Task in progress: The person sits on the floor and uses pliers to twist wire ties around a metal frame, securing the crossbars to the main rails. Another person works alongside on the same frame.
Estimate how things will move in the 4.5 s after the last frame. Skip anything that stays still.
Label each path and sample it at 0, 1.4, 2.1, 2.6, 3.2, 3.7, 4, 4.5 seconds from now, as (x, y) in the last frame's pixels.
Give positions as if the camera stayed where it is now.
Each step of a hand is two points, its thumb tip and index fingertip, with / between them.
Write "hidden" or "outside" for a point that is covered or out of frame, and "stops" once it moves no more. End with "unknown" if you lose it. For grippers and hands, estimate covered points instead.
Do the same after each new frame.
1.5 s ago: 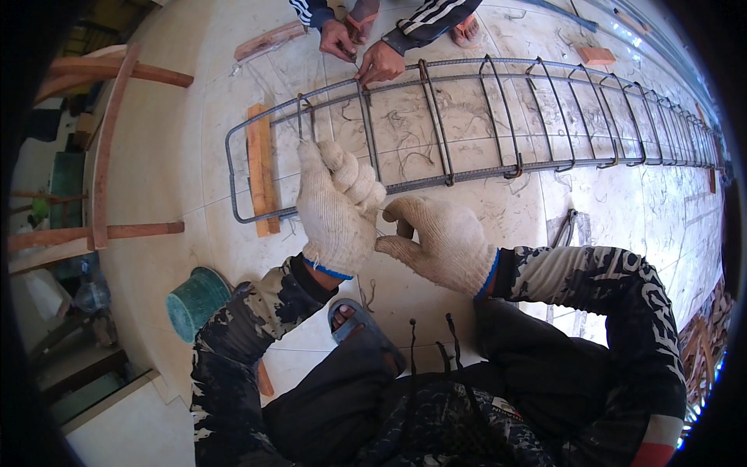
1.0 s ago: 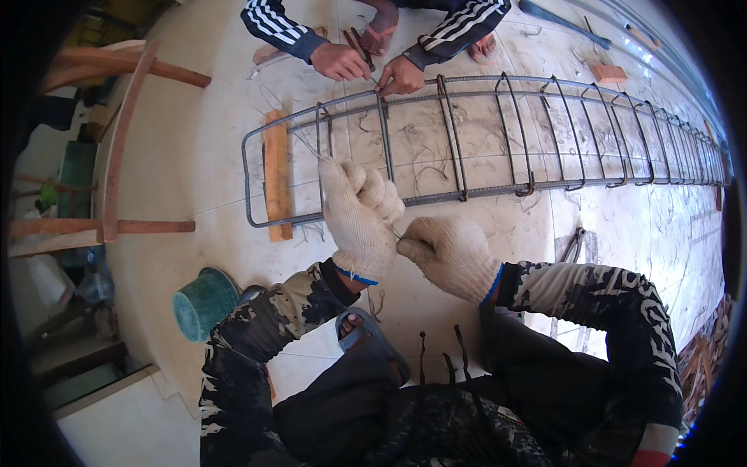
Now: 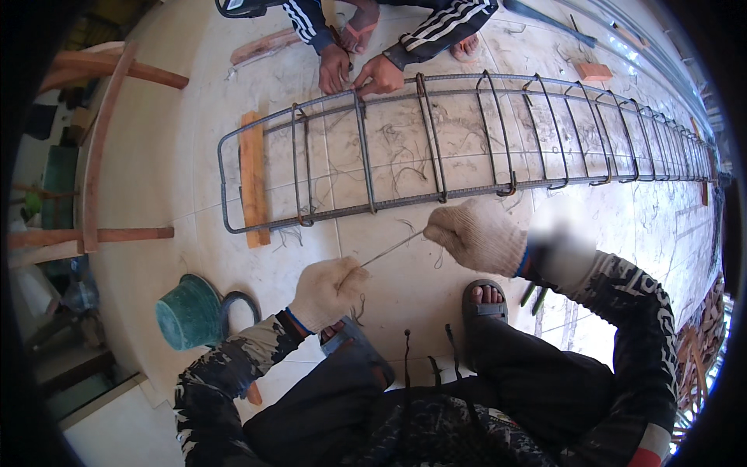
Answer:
thin tie wire: (392, 249) (408, 249) (387, 250) (374, 221) (378, 210) (374, 219) (374, 215) (378, 201)
left hand: (364, 272)/(358, 273) (363, 255)/(372, 276) (415, 311)/(417, 306) (344, 196)/(338, 189) (364, 192)/(361, 190) (362, 186)/(357, 188) (362, 191)/(362, 192) (363, 216)/(363, 212)
right hand: (431, 250)/(435, 245) (445, 234)/(447, 238) (399, 281)/(396, 284) (377, 236)/(379, 244) (372, 228)/(375, 233) (384, 241)/(385, 243) (378, 233)/(382, 239) (394, 193)/(399, 191)

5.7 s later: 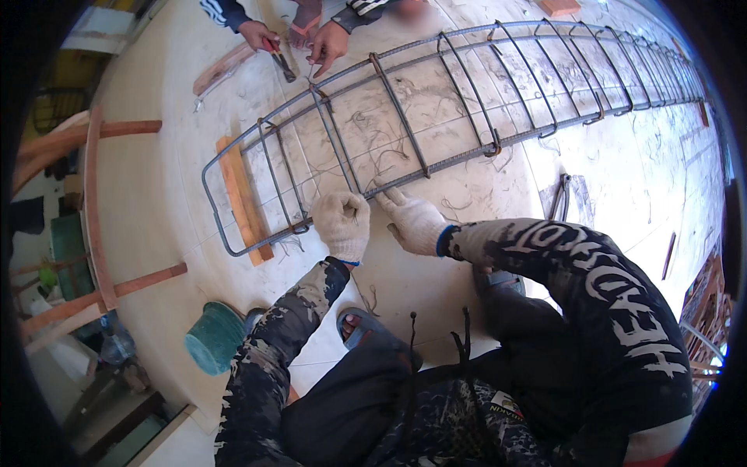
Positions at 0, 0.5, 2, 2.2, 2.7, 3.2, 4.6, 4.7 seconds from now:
thin tie wire: (369, 196) (359, 203) (347, 199) (351, 197) (357, 199) (357, 202) (361, 213) (359, 215)
left hand: (361, 198)/(352, 204) (360, 209)/(353, 210) (350, 200)/(340, 194) (353, 199)/(345, 195) (350, 200)/(345, 198) (335, 175)/(338, 176) (358, 227)/(360, 232) (362, 228)/(364, 230)
right hand: (394, 226)/(379, 194) (375, 218)/(377, 215) (352, 195)/(349, 187) (346, 191)/(352, 176) (360, 204)/(376, 200) (373, 210)/(371, 213) (367, 213)/(372, 214) (362, 214)/(366, 214)

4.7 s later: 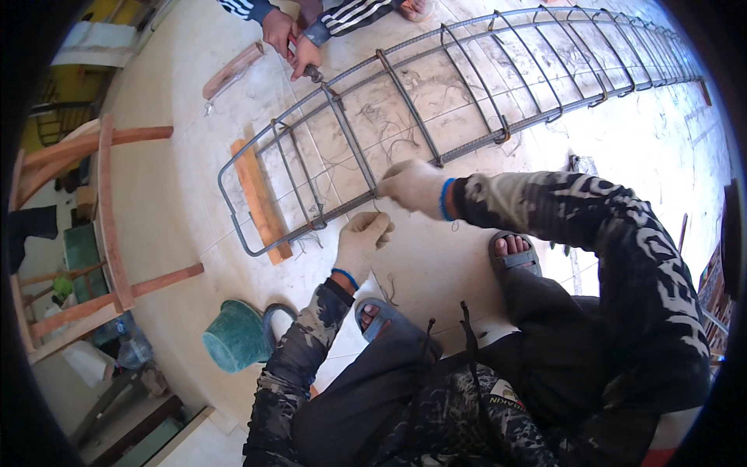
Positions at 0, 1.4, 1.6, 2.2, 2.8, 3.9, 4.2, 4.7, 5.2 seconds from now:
green-handled pliers: (574, 166) (462, 212) (423, 222) (369, 238) (354, 239) (408, 228) (400, 228) (407, 253) (405, 256)
thin tie wire: (377, 198) (377, 202) (383, 197) (398, 190) (401, 191) (374, 193) stops
left hand: (380, 212)/(383, 215) (367, 233)/(375, 230) (380, 208)/(391, 206) (403, 211)/(425, 205) (410, 226)/(424, 214) (381, 196)/(369, 197) (388, 212)/(389, 212) (418, 217)/(431, 240) (417, 215)/(427, 235)
right hand: (381, 198)/(384, 199) (492, 253)/(463, 240) (467, 251)/(436, 244) (410, 258)/(390, 241) (393, 259)/(374, 245) (426, 261)/(443, 250) (419, 262)/(440, 247) (455, 377)/(469, 354) (373, 350)/(372, 371)

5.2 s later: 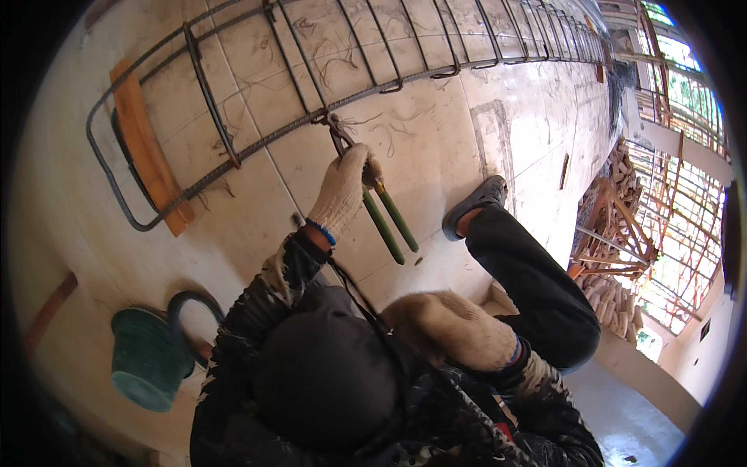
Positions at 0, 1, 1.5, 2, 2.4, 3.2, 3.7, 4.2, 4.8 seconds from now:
green-handled pliers: (371, 189) (371, 188) (368, 187) (366, 170) (365, 168) (363, 172) (364, 165) (355, 172) (385, 183)
left hand: (363, 145)/(373, 167) (354, 143)/(367, 164) (356, 146)/(367, 167) (311, 108)/(299, 115) (348, 142)/(317, 145) (344, 152)/(364, 157) (368, 143)/(386, 154) (363, 157)/(376, 169) (354, 215)/(355, 201)
right hand: (423, 299)/(391, 332) (272, 349)/(262, 308) (392, 182)/(343, 205) (370, 206)/(361, 209) (367, 208)/(387, 201) (384, 185)/(344, 202) (369, 205)/(388, 182) (367, 223)/(358, 215) (425, 203)/(440, 205)

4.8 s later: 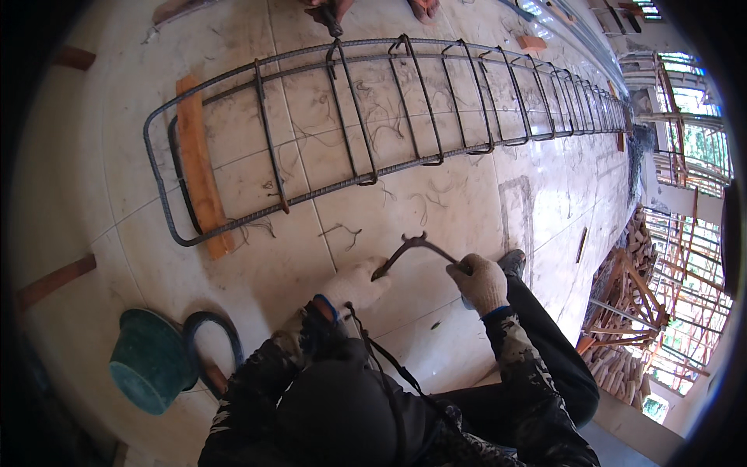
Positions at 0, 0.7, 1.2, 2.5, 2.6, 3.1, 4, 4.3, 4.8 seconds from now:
green-handled pliers: (418, 248) (402, 250) (431, 252) (452, 259) stops
coil of tie wire: (212, 347) (212, 347) (212, 347) (216, 367) (213, 365) (213, 364) (231, 351) (223, 349) (252, 391)
thin tie wire: hidden hidden hidden hidden hidden hidden (229, 324) (261, 259) (437, 245)
left hand: (383, 273)/(385, 260) (376, 154)/(360, 160) (376, 154)/(361, 162) (245, 344)/(234, 346) (243, 349)/(235, 351) (251, 354)/(235, 353) (211, 371)/(215, 352) (193, 382)/(201, 354) (246, 338)/(224, 316)
right hand: (448, 269)/(461, 272) (426, 283)/(433, 273) (460, 266)/(470, 260) (279, 293)/(280, 284) (241, 304)/(246, 297) (216, 311)/(224, 310) (244, 254)/(228, 264) (303, 179)/(308, 167) (509, 180)/(486, 196)

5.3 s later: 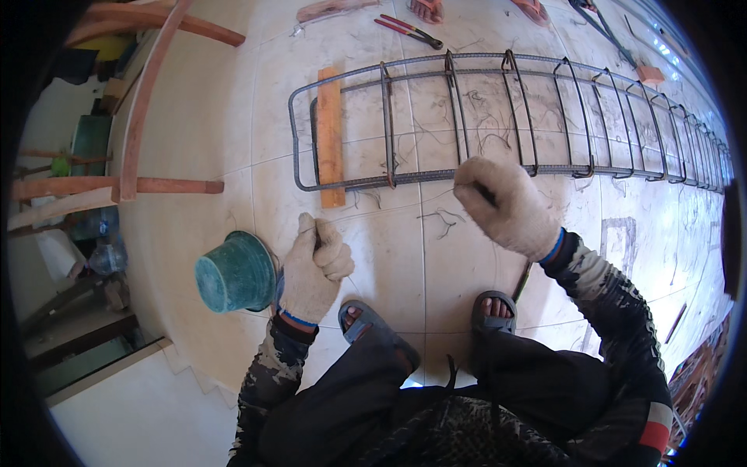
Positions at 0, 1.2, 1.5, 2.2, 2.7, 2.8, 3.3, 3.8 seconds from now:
thin tie wire: (391, 204) (365, 248) (295, 222) (291, 216) (373, 250) (363, 256) (357, 245) (376, 203)
left hand: (301, 212)/(323, 241) (433, 276)/(449, 282) (451, 289)/(462, 298) (406, 254)/(433, 254) (280, 210)/(302, 236) (260, 207)/(282, 231) (294, 190)/(315, 210) (386, 210)/(396, 250)
right hand: (458, 193)/(461, 189) (390, 168)/(369, 173) (353, 219)/(341, 229) (356, 214)/(347, 217) (393, 273)/(390, 274) (407, 290)/(402, 290) (398, 275)/(381, 268) (383, 210)/(387, 213)

